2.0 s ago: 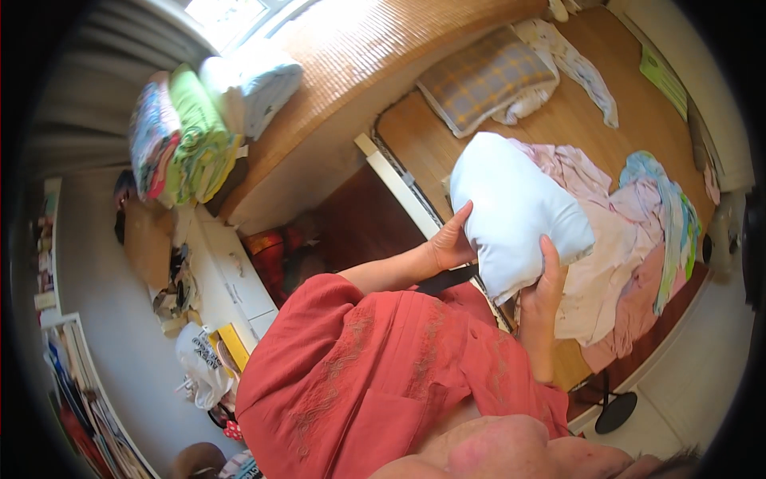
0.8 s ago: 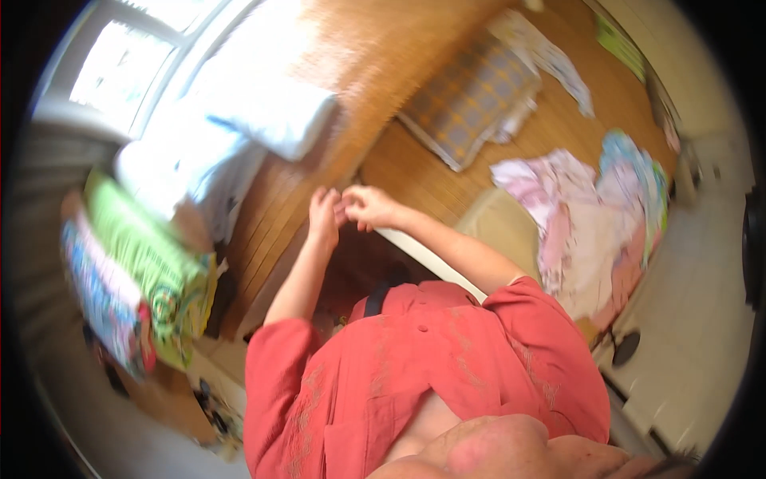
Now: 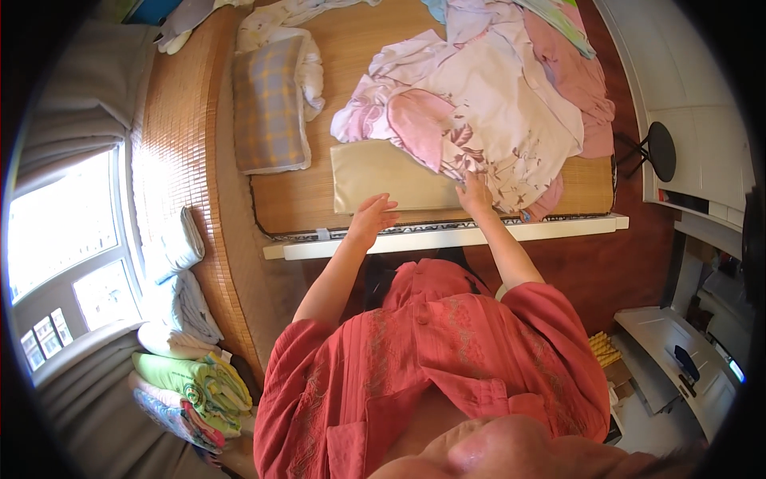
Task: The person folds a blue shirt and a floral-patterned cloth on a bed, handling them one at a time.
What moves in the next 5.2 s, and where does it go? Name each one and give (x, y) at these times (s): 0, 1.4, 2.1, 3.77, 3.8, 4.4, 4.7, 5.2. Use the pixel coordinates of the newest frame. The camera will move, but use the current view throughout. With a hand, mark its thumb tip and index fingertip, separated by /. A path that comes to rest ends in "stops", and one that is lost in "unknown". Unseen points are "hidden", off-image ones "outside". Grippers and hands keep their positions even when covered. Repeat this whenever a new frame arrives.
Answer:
pink and white floral cloth: (479, 108) (422, 62) (454, 121) (488, 127) (488, 127) (389, 85) (384, 115) (458, 138)
left hand: (383, 197)/(387, 195) (160, 61)/(208, 1) (165, 207)/(185, 175) (375, 226)/(374, 221) (371, 224)/(371, 220) (47, 244)/(41, 237) (115, 231)/(113, 221) (364, 237)/(363, 181)
right hand: (458, 188)/(467, 176) (496, 121)/(500, 117) (578, 175)/(583, 167) (639, 248)/(641, 230) (631, 251)/(632, 234) (651, 249)/(645, 229) (616, 209)/(609, 184) (348, 278)/(332, 276)

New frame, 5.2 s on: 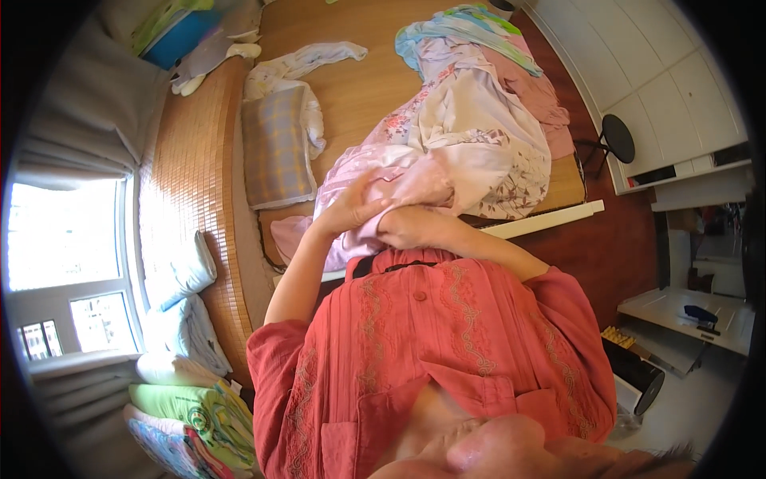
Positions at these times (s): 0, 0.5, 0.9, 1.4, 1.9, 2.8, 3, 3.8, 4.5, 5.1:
pink and white floral cloth: (443, 156) (465, 150) (424, 170) (416, 182) (449, 160) (357, 184) (349, 203) (382, 196) (418, 200) (301, 38)
left hand: (387, 205)/(381, 169) (343, 191)/(348, 165) (123, 368)/(107, 335) (108, 391)/(96, 366) (384, 221)/(375, 179) (164, 407)/(128, 401) (120, 432)/(111, 390) (124, 245)/(131, 234) (345, 305)/(338, 305) (310, 125)/(262, 95)
right hand: (377, 240)/(363, 242) (420, 207)/(409, 196) (433, 169)/(417, 142) (439, 211)/(443, 211) (443, 214)/(454, 219) (398, 155)/(394, 139) (404, 180)/(405, 181) (583, 155)/(577, 143) (518, 244)/(517, 242) outside

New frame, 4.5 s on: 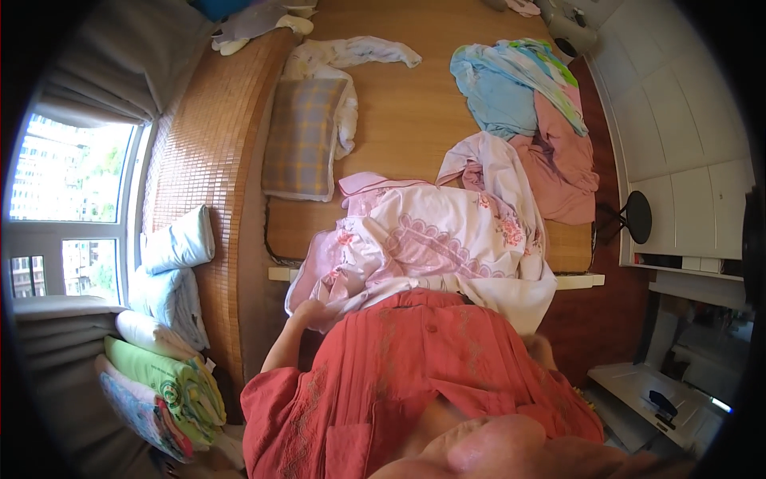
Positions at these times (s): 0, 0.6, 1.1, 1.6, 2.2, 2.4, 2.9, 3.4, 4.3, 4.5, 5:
pink and white floral cloth: (431, 234) (363, 58) (410, 135) (395, 149) (417, 153) (431, 151) (403, 166) (413, 175) (461, 241) (470, 238) (424, 213)
left hand: (333, 316)/(326, 313) (351, 183)/(303, 130) (474, 283)/(474, 276) (462, 284)/(478, 257) (353, 195)/(356, 193) (315, 157)/(314, 162) (295, 236)/(297, 224) (303, 227)/(307, 220) (143, 386)/(143, 379) (175, 320)/(170, 312) (332, 282)/(331, 278)
right hand: (513, 302)/(512, 299) (593, 27)/(600, 15) (478, 275)/(470, 247) (446, 269)/(447, 260) (550, 263)/(553, 248) (630, 220)/(640, 209) (643, 256)/(644, 257) (639, 251)/(635, 254) (623, 211)/(613, 207) (677, 243)/(668, 228) (686, 291)/(670, 288)

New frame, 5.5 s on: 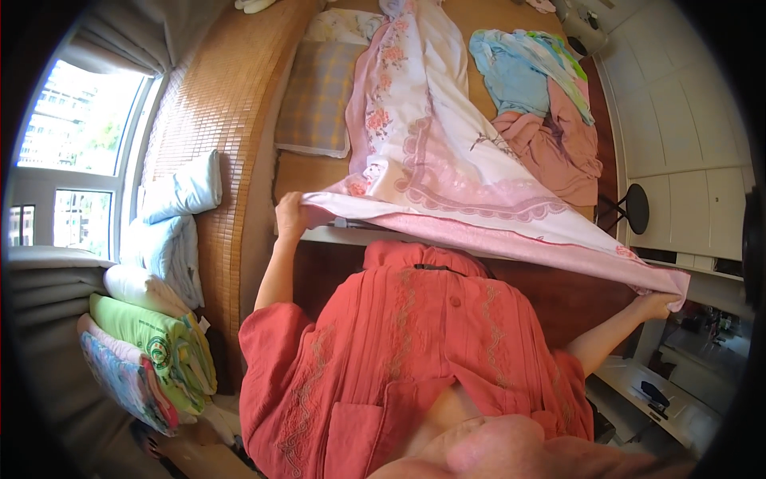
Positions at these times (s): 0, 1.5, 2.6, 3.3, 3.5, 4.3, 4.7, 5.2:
pink and white floral cloth: (437, 162) (425, 139) (562, 154) (464, 127) (464, 131) (464, 139) (471, 133) (484, 129)
left hand: (301, 203)/(302, 197) (320, 278)/(312, 279) (149, 229)/(148, 201) (316, 185)/(305, 196) (291, 196)/(283, 212) (297, 178)/(296, 191) (320, 192)/(316, 200) (449, 198)/(448, 184)
right hand: (679, 292)/(665, 289) (534, 235)/(525, 235) (687, 240)/(685, 226) (593, 176)/(593, 174) (621, 203)/(615, 205) (633, 225)/(630, 230) (603, 218)/(606, 220) (483, 201)/(486, 206)

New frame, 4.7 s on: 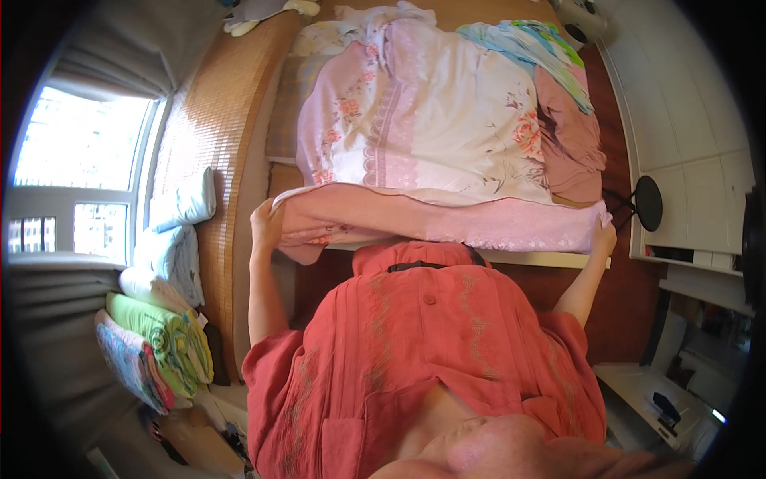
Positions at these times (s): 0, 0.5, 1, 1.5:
pink and white floral cloth: (425, 132) (444, 126) (446, 135) (444, 141)
left hand: (281, 203)/(279, 210) (406, 200)/(406, 186) (434, 213)/(426, 204) (423, 212)/(412, 209)
right hand: (598, 214)/(603, 216) (448, 202)/(455, 207) (539, 200)/(538, 203) (536, 184)/(536, 185)

